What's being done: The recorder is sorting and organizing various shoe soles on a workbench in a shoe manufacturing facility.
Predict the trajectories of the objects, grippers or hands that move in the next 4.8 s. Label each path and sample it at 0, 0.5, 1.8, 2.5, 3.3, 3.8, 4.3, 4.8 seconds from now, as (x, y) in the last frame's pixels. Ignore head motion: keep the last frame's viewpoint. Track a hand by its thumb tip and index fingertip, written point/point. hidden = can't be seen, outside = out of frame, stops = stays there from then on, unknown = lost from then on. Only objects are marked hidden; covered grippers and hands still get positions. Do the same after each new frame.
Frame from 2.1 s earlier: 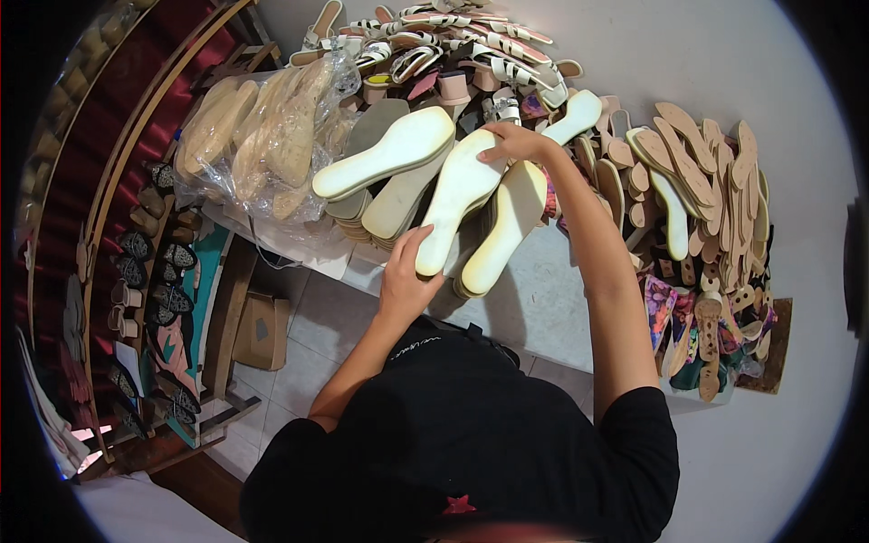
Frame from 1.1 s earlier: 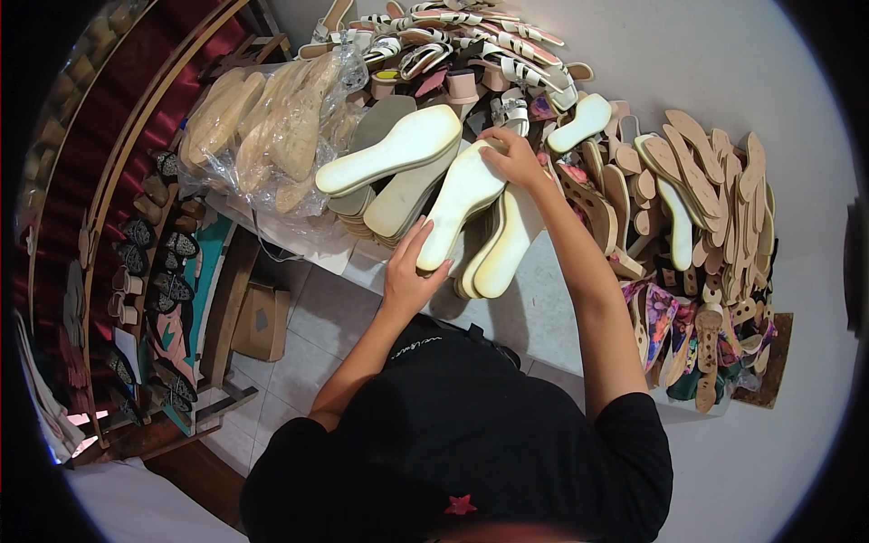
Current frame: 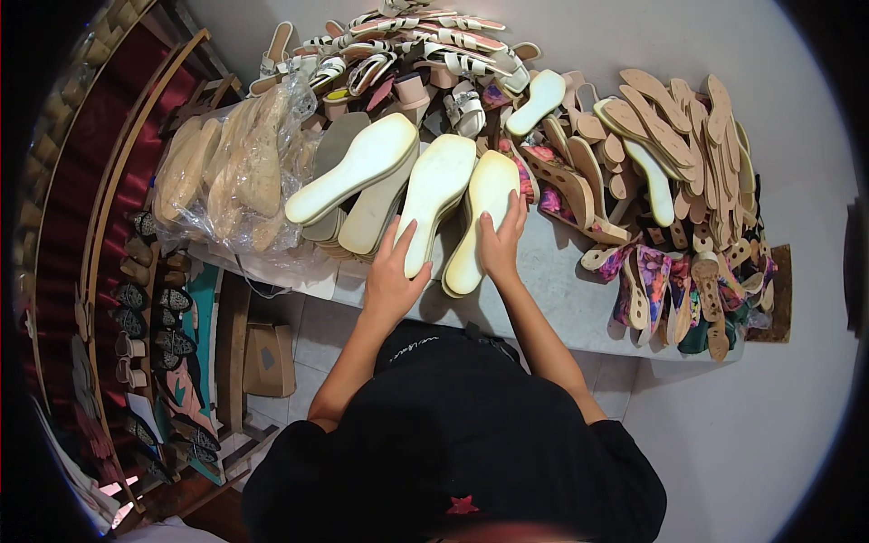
white sole with yellowed edge: (434, 197) (423, 210) stops
stack of white soles: (482, 221) (480, 224) (492, 208) (491, 206) (485, 223) (493, 203) stops
pair of white soles: (354, 167) (356, 162) (359, 167) (359, 167) (351, 143) (417, 154) stops
left hand: (428, 265)/(415, 222) (354, 194)/(340, 159) (492, 262)/(479, 222) (496, 269)/(481, 225) (355, 167)/(346, 137) (399, 169)/(418, 141) (397, 174)/(416, 141) (387, 170)/(401, 132)
right hand: (487, 214)/(513, 191) (498, 209)/(521, 190) (516, 189)/(522, 176) (517, 183)/(521, 173) (508, 176)/(520, 160) (450, 195)/(474, 132) (446, 199)/(468, 142) (447, 193)/(470, 140)

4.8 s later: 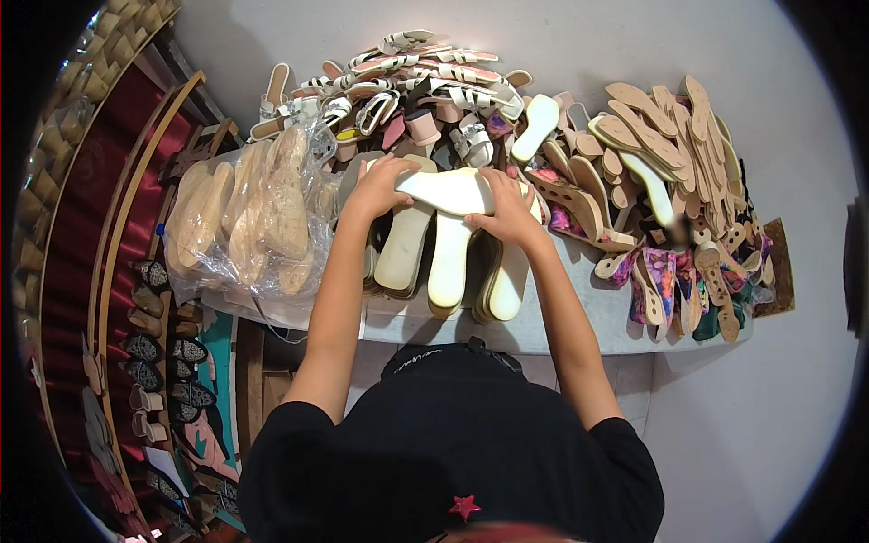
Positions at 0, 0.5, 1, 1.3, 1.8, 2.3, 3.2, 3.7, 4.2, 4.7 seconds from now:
pair of white soles: (437, 187) (434, 209) (424, 242) (431, 247) (423, 249) stops
pair of white soles with tan backs: (637, 144) (637, 144) (637, 144) (637, 144) (637, 144) (637, 144) (637, 144) (650, 144) (650, 140) (600, 166)
left hand: (407, 206)/(416, 168) (395, 224)/(404, 185) (388, 260)/(396, 220) (392, 264)/(400, 222) (371, 261)/(378, 215) (370, 262)/(374, 216) (621, 283)/(624, 256) (633, 238)/(625, 223) (628, 184)/(608, 170) (567, 165)/(584, 148)
right hand: (469, 223)/(484, 171) (465, 248)/(478, 181) (461, 283)/(468, 216) (467, 291)/(477, 220) (467, 293)/(474, 225) (462, 289)/(470, 225) (656, 179)/(670, 152) (663, 171)/(670, 153) (695, 179)/(680, 183) (643, 215)/(635, 211)

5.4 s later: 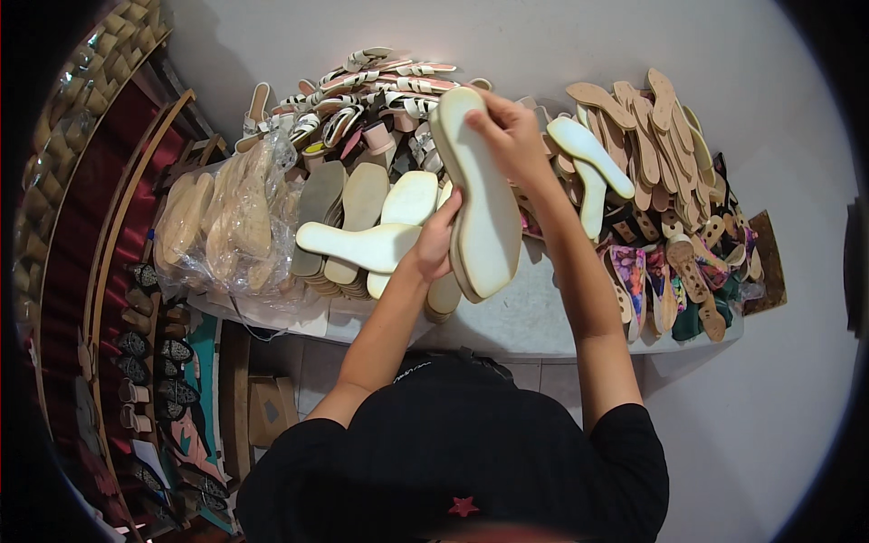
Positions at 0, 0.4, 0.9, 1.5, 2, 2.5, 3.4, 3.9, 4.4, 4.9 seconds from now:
stack of white soles: (443, 288) (443, 288) (443, 288) (443, 288) (443, 288) (443, 288) (465, 251) stops
pair of white soles: (363, 246) (363, 246) (363, 246) (363, 246) (363, 246) (363, 246) (363, 246) (363, 246) (370, 247) (379, 253)
pair of white soles with tan backs: (478, 197) (455, 211) (397, 186) (395, 188) (394, 198) stops
left hand: (454, 188)/(490, 185) (432, 188)/(474, 188) (403, 173)/(419, 154) (347, 181)/(337, 173) (342, 192)/(329, 185) (349, 193)/(330, 177) (399, 236)/(398, 215) (389, 241)/(387, 220) (395, 287)/(388, 227) (397, 293)/(397, 238)
right hand: (470, 109)/(470, 88) (430, 131)/(439, 101) (452, 174)/(460, 161) (442, 191)/(448, 171) (440, 234)/(446, 174) (448, 219)/(467, 178) (483, 268)/(472, 253) stops

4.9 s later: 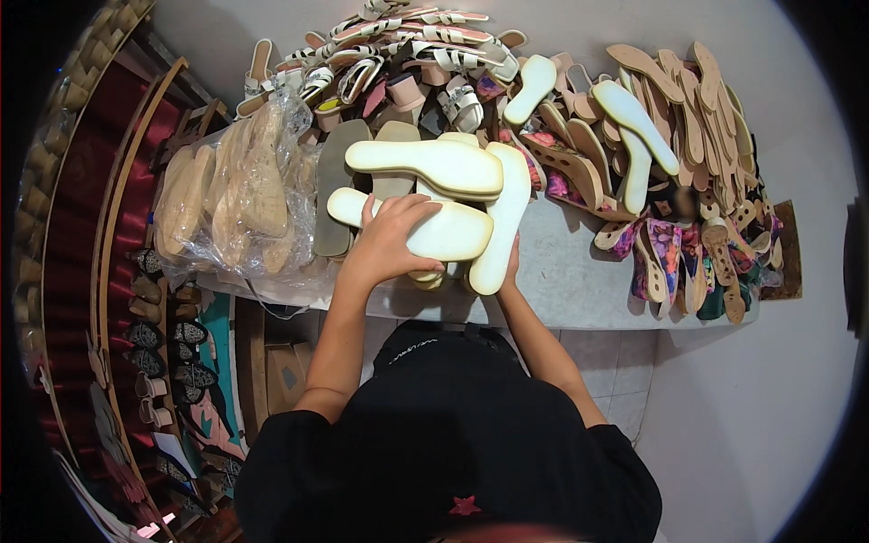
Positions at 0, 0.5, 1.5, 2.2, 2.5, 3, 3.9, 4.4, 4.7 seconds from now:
stack of white soles: (504, 220) (506, 214) (512, 197) stops
white sole with tan back: (635, 124) (635, 124) (635, 124) (635, 124) (635, 124) (626, 115) (625, 125) (622, 143) (631, 204)
white sole with yellowed edge: (637, 168) (637, 168) (637, 168) (637, 168) (637, 168) (637, 168) (613, 119) hidden hidden
left hand: (436, 270)/(434, 209) (441, 271)/(438, 213) (519, 262)/(517, 208) (499, 289)/(494, 212) (522, 270)/(516, 202) (622, 212)/(617, 192) (605, 152)/(608, 154) (613, 188)/(604, 168) (604, 251)/(599, 226)

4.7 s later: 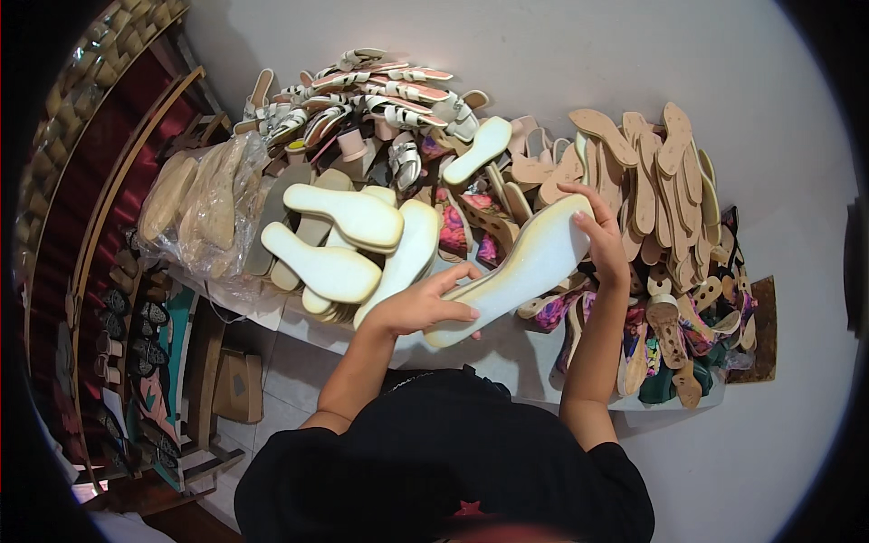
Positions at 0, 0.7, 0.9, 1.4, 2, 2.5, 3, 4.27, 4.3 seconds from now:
white sole with tan back: (520, 270) (317, 254) (315, 260) (318, 262) (313, 262) (316, 262) (317, 261) (306, 259) (306, 259)
left hand: (477, 315)/(484, 290) (268, 238)/(267, 224) (270, 238)/(267, 225) (279, 243)/(274, 228) (279, 259)/(272, 219) (275, 256)/(291, 219) (272, 255)/(288, 222) (513, 193)/(513, 181) (505, 189)/(506, 177)
right hand: (572, 212)/(563, 183) (363, 283)/(380, 216) (359, 301)/(373, 230) (362, 311)/(381, 245) (356, 313)/(377, 249) (353, 310)/(375, 249) (354, 310)/(376, 251) (570, 212)/(587, 186) (572, 204)/(590, 179)

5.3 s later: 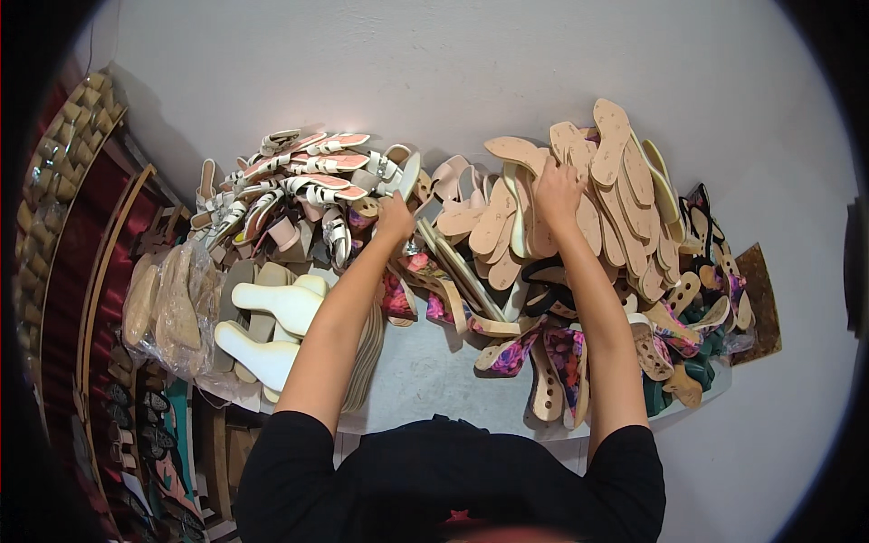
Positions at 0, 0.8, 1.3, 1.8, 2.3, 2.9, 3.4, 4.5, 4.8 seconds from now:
white sole with tan back: (407, 181) (417, 199) (360, 214) (325, 211) (283, 240) (269, 242) (298, 300) (302, 344) (303, 345)
yellowish sole with tan back: (525, 155) (482, 180) (409, 215) (317, 240) (318, 250) (265, 264) (354, 258) (317, 300) (317, 304)
left hand: (406, 215)/(396, 195) (403, 222)/(431, 213) (336, 267)/(366, 245) (300, 284)/(316, 249) (279, 293)/(276, 275) (232, 284)/(281, 276) (249, 326)/(259, 305) (257, 361)/(274, 332) (257, 363)/(274, 331)
right hand: (544, 176)/(552, 167) (473, 259)/(481, 221) (425, 288)/(414, 262) (311, 326)/(340, 276) (304, 330)/(330, 293) (273, 335)/(290, 299) (342, 322)/(355, 294) (326, 358)/(348, 338) (327, 361)/(349, 342)

